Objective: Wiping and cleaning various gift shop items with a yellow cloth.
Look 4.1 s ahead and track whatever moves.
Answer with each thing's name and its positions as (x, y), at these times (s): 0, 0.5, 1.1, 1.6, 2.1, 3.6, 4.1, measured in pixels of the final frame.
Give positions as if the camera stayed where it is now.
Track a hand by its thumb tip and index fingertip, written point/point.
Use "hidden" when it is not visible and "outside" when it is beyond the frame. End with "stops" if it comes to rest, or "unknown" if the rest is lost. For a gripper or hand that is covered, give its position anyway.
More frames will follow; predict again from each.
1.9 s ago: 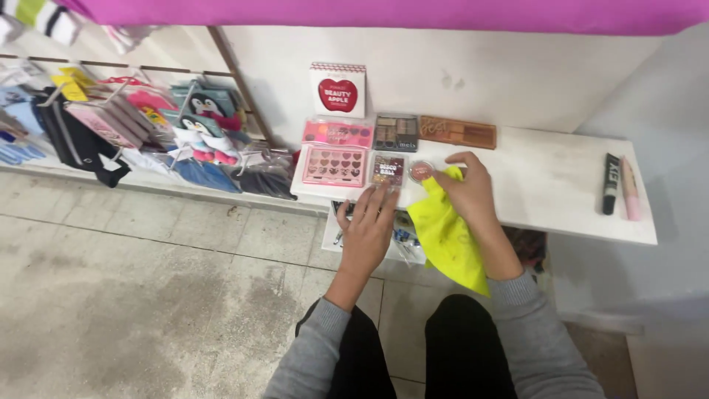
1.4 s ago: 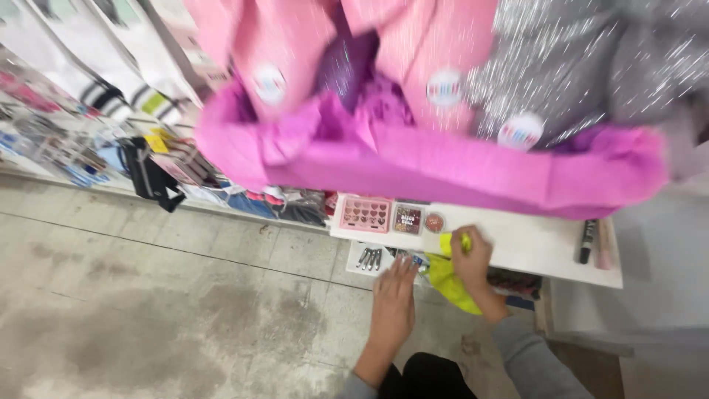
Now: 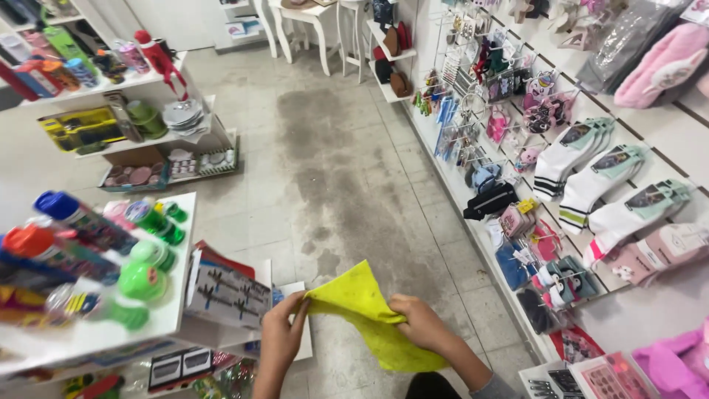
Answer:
yellow cleaning cloth: (368, 314) (361, 165) (321, 83) (338, 26) outside outside outside
left hand: (308, 302)/(310, 295) (402, 165)/(408, 147) (306, 72)/(302, 77) (282, 1)/(281, 5) outside outside outside
right hand: (396, 323)/(395, 320) (401, 184)/(400, 186) (357, 73)/(357, 74) (352, 10)/(354, 18) outside outside outside

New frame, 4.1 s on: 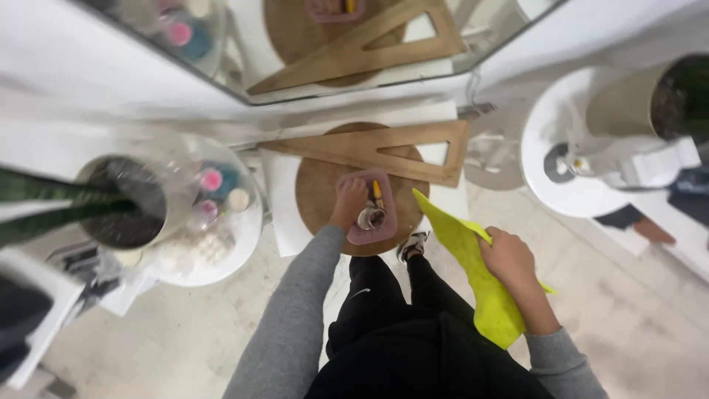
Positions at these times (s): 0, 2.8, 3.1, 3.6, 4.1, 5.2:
yellow cleaning cloth: (479, 269) outside outside outside outside outside
small round metal trinket: (371, 217) hidden outside outside outside outside
left hand: (366, 192)/(364, 190) outside outside outside outside outside
right hand: (476, 234)/(485, 248) outside outside outside outside outside

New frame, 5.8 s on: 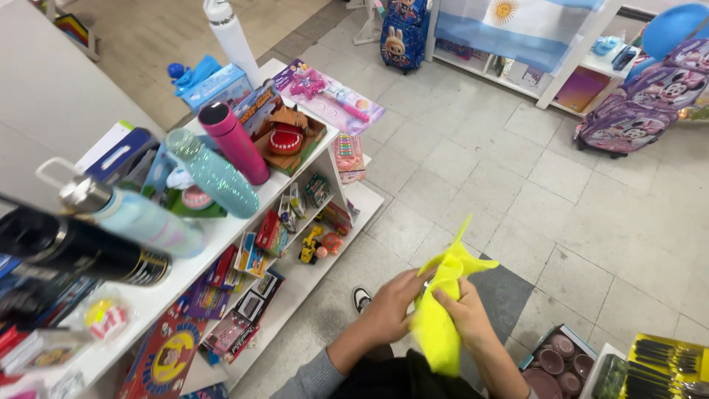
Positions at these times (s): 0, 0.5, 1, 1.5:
yellow cleaning cloth: (442, 308) (382, 207) (346, 180) (341, 173)
left hand: (429, 307)/(436, 269) (337, 180)/(324, 158) (307, 174)/(290, 152) (302, 168)/(280, 149)
right hand: (432, 292)/(433, 284) (376, 192)/(387, 194) (335, 173)/(308, 149) (326, 166)/(302, 140)

